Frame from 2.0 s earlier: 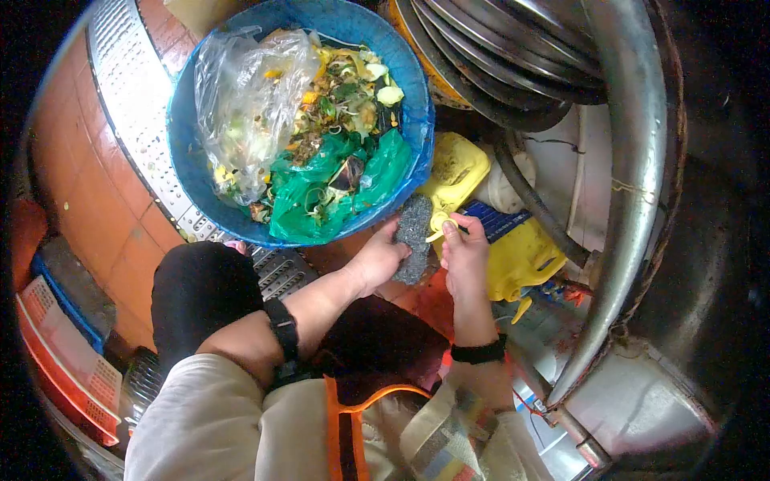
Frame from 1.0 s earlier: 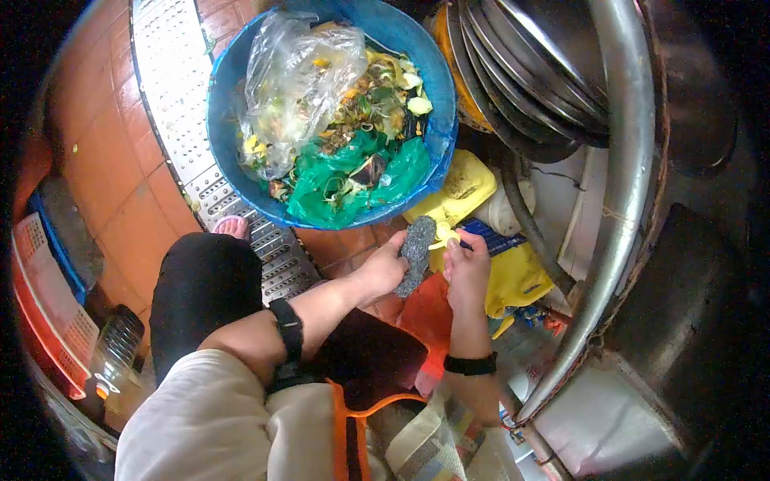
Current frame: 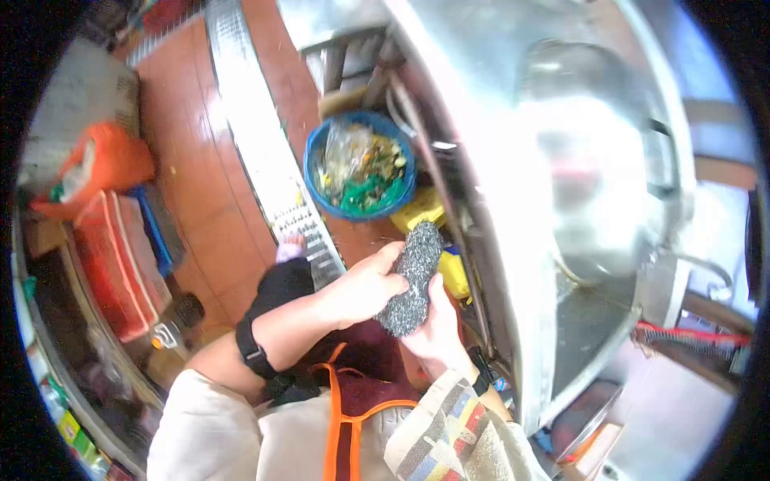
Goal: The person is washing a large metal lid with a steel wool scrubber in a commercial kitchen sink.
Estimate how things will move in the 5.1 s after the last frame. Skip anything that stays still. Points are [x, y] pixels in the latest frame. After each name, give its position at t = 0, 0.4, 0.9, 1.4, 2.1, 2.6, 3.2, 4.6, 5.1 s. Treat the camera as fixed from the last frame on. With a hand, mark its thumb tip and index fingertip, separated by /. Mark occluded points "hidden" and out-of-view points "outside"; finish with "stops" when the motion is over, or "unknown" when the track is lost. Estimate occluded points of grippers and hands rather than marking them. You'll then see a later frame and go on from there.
steel wool scrubber: [413, 277] [657, 371] [690, 304] [670, 213] [634, 287] [658, 273] [664, 217] [630, 290] [647, 286]
large domed metal lid with black handle: [596, 162] [596, 162] [600, 161] [578, 132] [586, 167] [585, 172] [592, 185] [598, 205] [596, 208]
metal faucet lever: hidden hidden hidden [652, 270] [652, 270] [652, 270] [652, 270] [652, 270] [672, 285]
left hand: [403, 287]/[419, 255] [651, 387]/[673, 325] [667, 170]/[675, 139] [660, 145]/[661, 123] [670, 195]/[662, 169] [670, 192]/[661, 177] [674, 191]/[675, 185] [676, 224]/[675, 214] [675, 224]/[673, 214]
right hand: [438, 273]/[403, 260] [669, 371]/[667, 347] [693, 302]/[693, 289] [659, 218]/[673, 209] [629, 287]/[633, 286] [654, 274]/[656, 265] [651, 244]/[664, 219] [641, 295]/[638, 281] [667, 283]/[661, 275]

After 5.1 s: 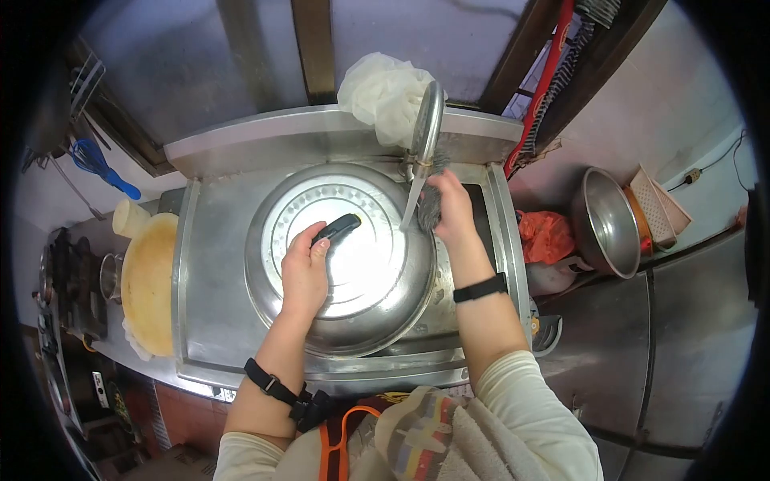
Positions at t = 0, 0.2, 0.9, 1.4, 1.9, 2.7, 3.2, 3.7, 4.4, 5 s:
steel wool scrubber: [430, 207] [365, 216] [415, 174] [408, 215] [355, 241] [364, 218] [375, 227] [391, 228] [418, 275] [420, 252]
large domed metal lid with black handle: [339, 255] [338, 254] [316, 272] [313, 273] [316, 274] [307, 275] [310, 273] [326, 275] [336, 259] [340, 261]
left hand: [324, 241]/[322, 226] [324, 242]/[322, 228] [289, 262]/[287, 246] [285, 281]/[266, 254] [295, 277]/[280, 249] [280, 271]/[288, 258] [289, 267]/[292, 258] [304, 270]/[294, 241] [305, 253]/[280, 240] [325, 301]/[295, 253]
right hand: [434, 177]/[433, 167] [368, 243]/[368, 211] [419, 189]/[414, 173] [403, 235]/[409, 199] [346, 266]/[346, 242] [366, 233]/[367, 212] [370, 241]/[370, 226] [391, 245]/[392, 230] [411, 282]/[421, 263] [418, 263]/[423, 245]

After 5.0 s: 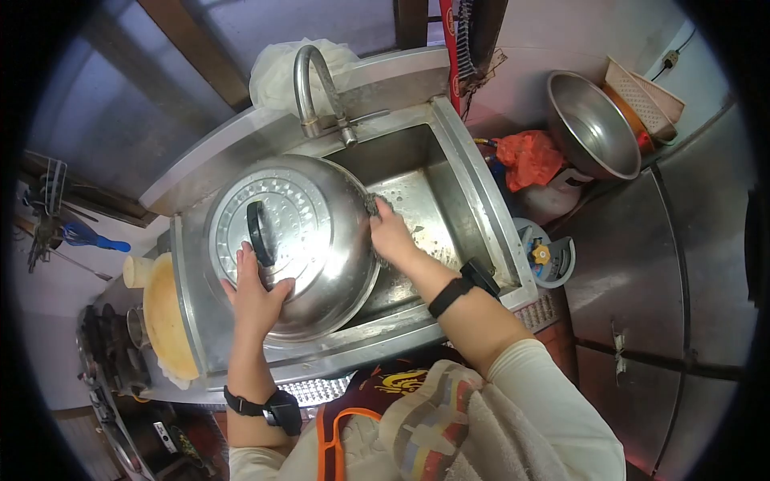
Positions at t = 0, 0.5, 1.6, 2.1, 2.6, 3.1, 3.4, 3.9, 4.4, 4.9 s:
steel wool scrubber: [375, 208] [328, 196] [324, 220] [324, 217] [306, 240] [311, 220] [277, 299] [278, 290] [285, 285] [394, 249]
large domed metal lid with black handle: [289, 240] [291, 246] [288, 250] [301, 256] [304, 252] [301, 249] [298, 248] [296, 249] [299, 247] [306, 246]
left hand: [284, 281]/[248, 247] [270, 256]/[267, 244] [281, 246]/[254, 237] [268, 241]/[260, 246] [259, 228]/[255, 242] [260, 230]/[261, 236] [255, 236]/[256, 233] [256, 241]/[255, 232] stops
right hand: [374, 220]/[379, 201] [328, 220]/[321, 197] [329, 248]/[314, 219] [330, 241]/[317, 213] [306, 265]/[294, 239] [309, 245]/[299, 224] [288, 326]/[273, 308] [288, 304]/[278, 286] [295, 303]/[287, 282] [388, 236]/[391, 226]

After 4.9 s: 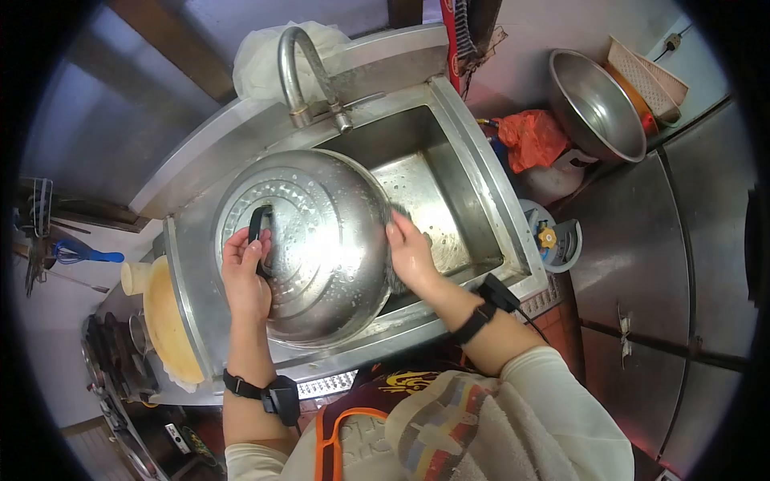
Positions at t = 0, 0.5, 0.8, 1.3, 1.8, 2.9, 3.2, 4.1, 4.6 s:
steel wool scrubber: [397, 240] [384, 202] [409, 268] [398, 210] [342, 265] [387, 234] [313, 235] [314, 181] [311, 178]
large domed metal lid with black handle: [303, 244] [309, 244] [309, 241] [304, 241] [288, 252] [291, 261] [286, 252] [269, 245] [266, 243]
left hand: [255, 244]/[249, 231] [255, 240]/[248, 228] [253, 238]/[247, 226] [251, 231]/[247, 219] [238, 236]/[227, 232] [257, 260]/[233, 236] [246, 291]/[220, 265] [265, 279]/[237, 258] [272, 292]/[237, 266]
right hand: [390, 227]/[393, 216] [371, 175]/[371, 169] [397, 265]/[396, 252] [392, 219]/[392, 202] [340, 297]/[337, 270] [375, 216]/[375, 200] [320, 265]/[309, 236] [312, 200]/[311, 168] [309, 193]/[309, 168]

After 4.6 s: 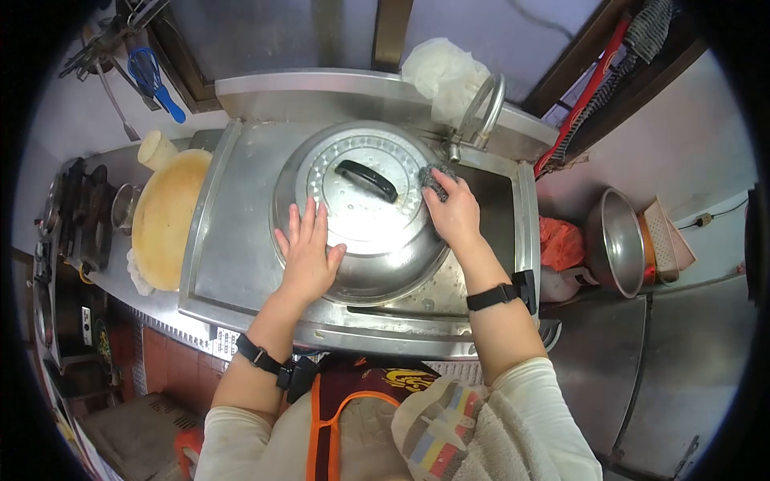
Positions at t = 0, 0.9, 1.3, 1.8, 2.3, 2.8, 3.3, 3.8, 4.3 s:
steel wool scrubber: [434, 180] [321, 154] [301, 157] [302, 199] [334, 235] [353, 244] [345, 240] [317, 223] [346, 233]
large domed metal lid with black handle: [363, 204] [338, 202] [330, 210] [329, 213] [334, 214] [339, 214] [345, 209] [353, 205] [356, 206]
left hand: [339, 248]/[320, 206] [349, 287]/[348, 237] [351, 288]/[347, 238] [350, 287]/[343, 243] [348, 291]/[330, 237] [348, 291]/[328, 234] [352, 293]/[324, 233] [348, 287]/[326, 234] [345, 289]/[322, 231]
right hand: [428, 191]/[435, 172] [321, 167]/[313, 155] [301, 176]/[287, 161] [300, 206]/[289, 184] [337, 259]/[318, 234] [367, 236]/[360, 210] [368, 234]/[349, 207] [322, 254]/[328, 218] [355, 256]/[349, 230]

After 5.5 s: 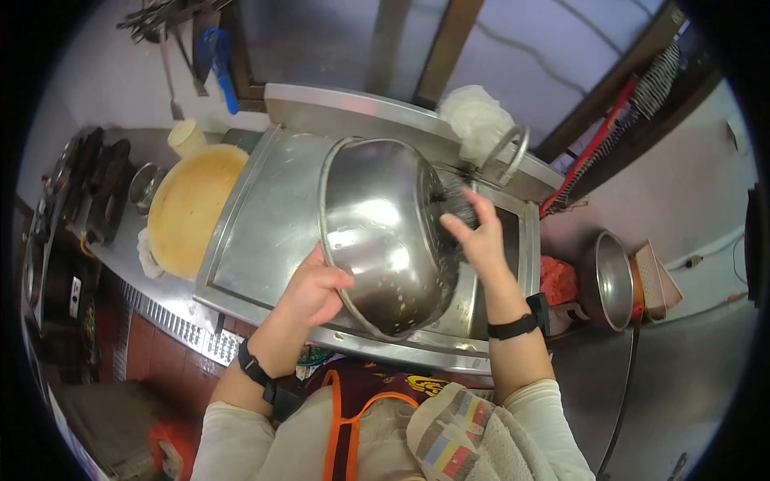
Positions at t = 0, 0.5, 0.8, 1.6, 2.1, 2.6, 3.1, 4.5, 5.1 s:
steel wool scrubber: [457, 210] [487, 159] [413, 251] [451, 217] [394, 264] [403, 270] [478, 238] [534, 445] [519, 436]
large domed metal lid with black handle: [387, 237] [453, 244] [429, 212] [356, 244] [325, 197] [320, 194] [370, 216] [552, 364] [552, 383]
left hand: [348, 284]/[359, 229] [402, 325]/[431, 296] [375, 316]/[396, 296] [272, 348]/[269, 279] [279, 298]/[278, 240] [264, 306]/[265, 248] [272, 345]/[290, 281] [460, 333]/[464, 324] [438, 316]/[444, 314]
right hand: [445, 220]/[462, 191] [473, 178]/[474, 163] [406, 280]/[401, 247] [449, 184]/[436, 186] [393, 272]/[400, 241] [409, 281]/[409, 266] [484, 204]/[473, 202] [545, 437]/[557, 413] [534, 429]/[542, 417]

